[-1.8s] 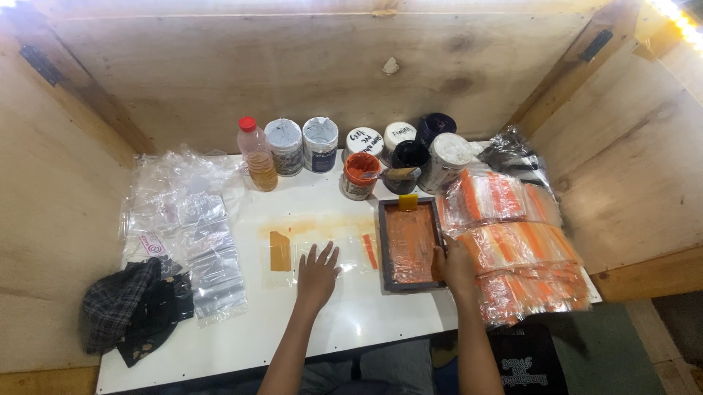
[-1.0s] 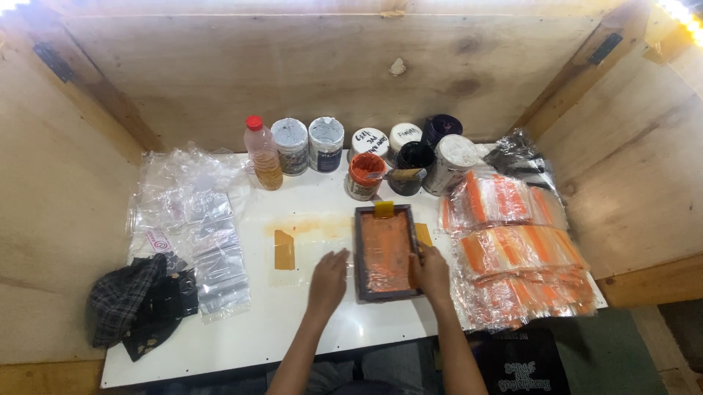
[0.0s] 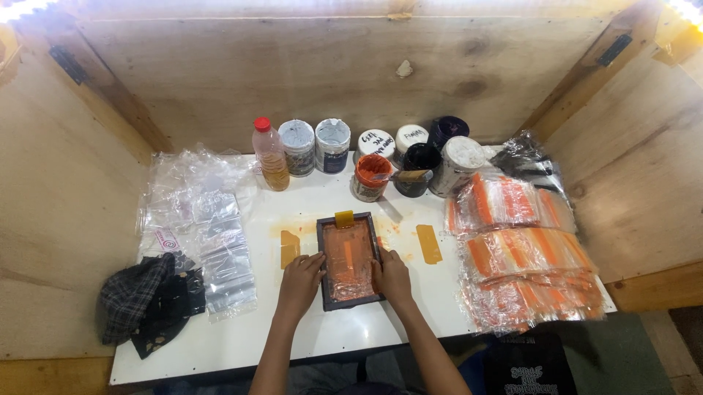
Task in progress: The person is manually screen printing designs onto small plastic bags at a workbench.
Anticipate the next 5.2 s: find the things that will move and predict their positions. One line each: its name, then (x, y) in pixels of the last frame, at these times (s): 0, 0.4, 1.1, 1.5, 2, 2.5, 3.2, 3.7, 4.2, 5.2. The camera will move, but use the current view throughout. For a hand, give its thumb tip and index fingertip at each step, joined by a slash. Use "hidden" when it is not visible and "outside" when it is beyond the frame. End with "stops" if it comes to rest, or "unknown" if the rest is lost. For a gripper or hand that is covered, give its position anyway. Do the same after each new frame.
small yellow squeegee: (344, 218) (344, 218) (343, 219) (340, 232) (346, 273) (351, 252) (351, 266) (356, 280) (339, 230) (348, 267)
left hand: (323, 271)/(325, 259) (324, 274)/(324, 258) (320, 283)/(322, 254) stops
right hand: (373, 262)/(379, 249) (373, 262)/(380, 250) (349, 231)/(349, 206) (347, 235)/(342, 233) (351, 277)/(347, 275) (354, 262)/(353, 251) (361, 274)/(350, 265) (358, 289)/(355, 281) (347, 234)/(338, 229) (348, 272)/(345, 267)

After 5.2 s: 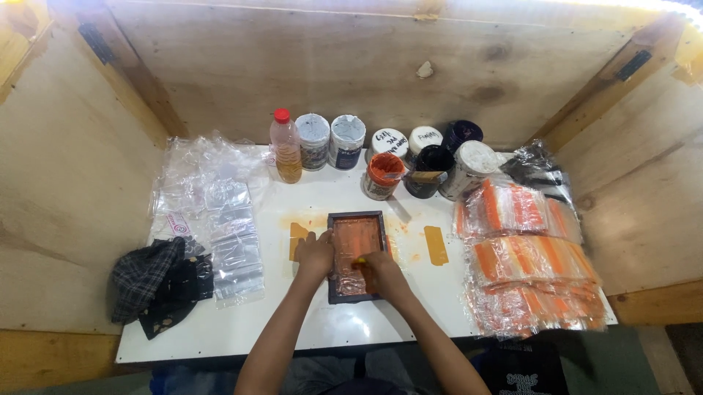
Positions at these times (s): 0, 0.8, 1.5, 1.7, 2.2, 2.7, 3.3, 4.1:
small yellow squeegee: (359, 261) (361, 262) (366, 252) (356, 225) (350, 239) (361, 276) (359, 224) (363, 272)
right hand: (358, 267)/(355, 261) (366, 269)/(360, 260) (368, 262)/(367, 251) (362, 231)/(356, 223) (357, 241)/(351, 237) (363, 284)/(361, 276) (366, 229)/(359, 222) (363, 280)/(362, 272)

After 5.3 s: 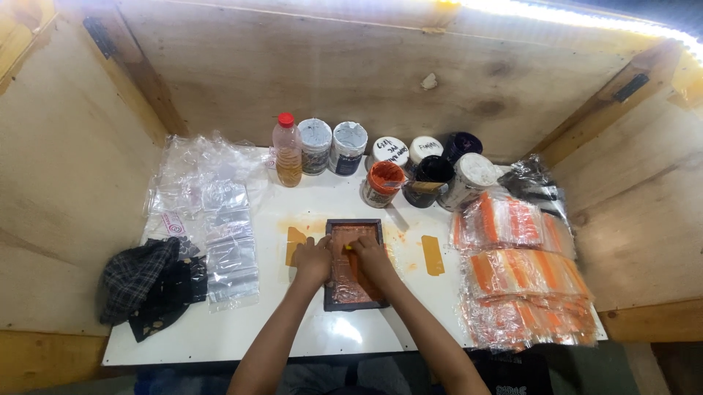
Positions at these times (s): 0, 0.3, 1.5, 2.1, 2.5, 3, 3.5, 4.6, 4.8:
small yellow squeegee: (349, 248) (351, 273) (344, 269) (363, 253) (352, 230) (354, 259) (360, 269) stops
right hand: (356, 252)/(350, 248) (355, 281)/(351, 274) (345, 272)/(341, 269) (364, 261)/(361, 256) (354, 234)/(350, 229) (349, 268)/(352, 261) (358, 277)/(356, 271) (359, 280)/(356, 273) (355, 282)/(352, 276)

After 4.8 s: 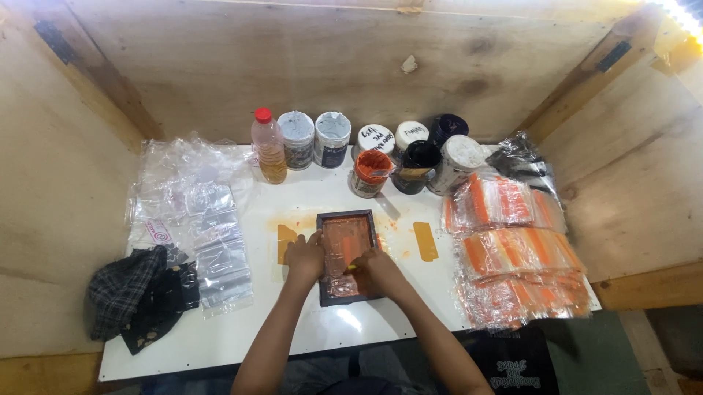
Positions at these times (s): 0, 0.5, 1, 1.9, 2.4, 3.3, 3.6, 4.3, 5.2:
small yellow squeegee: (353, 267) (354, 222) (357, 254) (342, 222) (347, 252) (336, 223) (341, 241) (357, 224) (333, 225)
right hand: (349, 276)/(347, 270) (360, 221)/(356, 219) (366, 261)/(359, 254) (346, 220)/(342, 219) (353, 255)/(348, 252) (342, 223)/(340, 222) (349, 241)/(343, 239) (357, 229)/(360, 227) (339, 226)/(337, 226)

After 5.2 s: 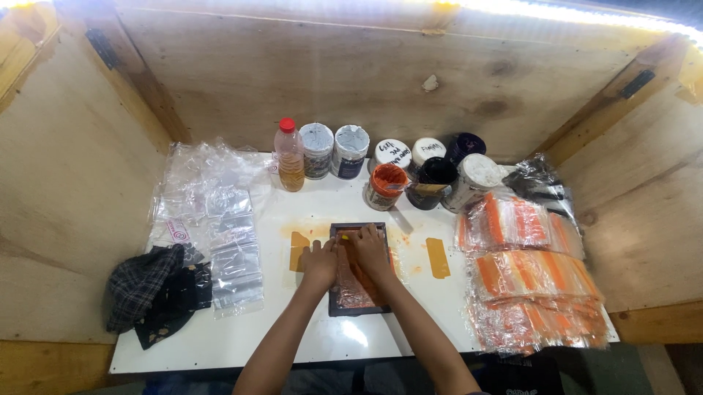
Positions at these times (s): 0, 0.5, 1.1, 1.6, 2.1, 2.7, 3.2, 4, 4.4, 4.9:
small yellow squeegee: (346, 236) (359, 249) (348, 234) (354, 270) (363, 234) (361, 257) (366, 258) (358, 263) (359, 271) (357, 245)
right hand: (352, 237)/(350, 237) (361, 252)/(357, 248) (354, 232)/(351, 231) (360, 277)/(354, 271) (367, 237)/(364, 233) (363, 263)/(363, 257) (367, 260)/(362, 257) (362, 267)/(360, 264) (363, 277)/(360, 272) (363, 252)/(358, 245)

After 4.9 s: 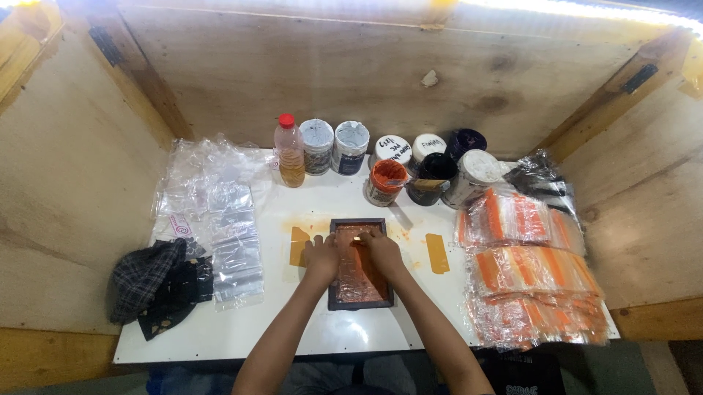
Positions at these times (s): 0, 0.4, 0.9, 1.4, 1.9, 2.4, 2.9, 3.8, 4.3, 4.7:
small yellow squeegee: (358, 239) (359, 259) (363, 261) (356, 237) (355, 270) (365, 243) (358, 239) (360, 233) (355, 241) (359, 272)
left hand: (326, 277)/(335, 250) (326, 276)/(335, 250) (324, 276)/(334, 246) (328, 277)/(335, 245) (331, 273)/(336, 247) (340, 258)/(338, 243) (334, 250)/(334, 243) stops
right hand: (365, 246)/(359, 239) (365, 266)/(361, 259) (366, 270)/(363, 263) (354, 244)/(357, 237) (357, 278)/(354, 269) (367, 248)/(366, 242) (359, 243)/(360, 240) (364, 235)/(362, 232) (357, 246)/(354, 241) (361, 278)/(357, 269)

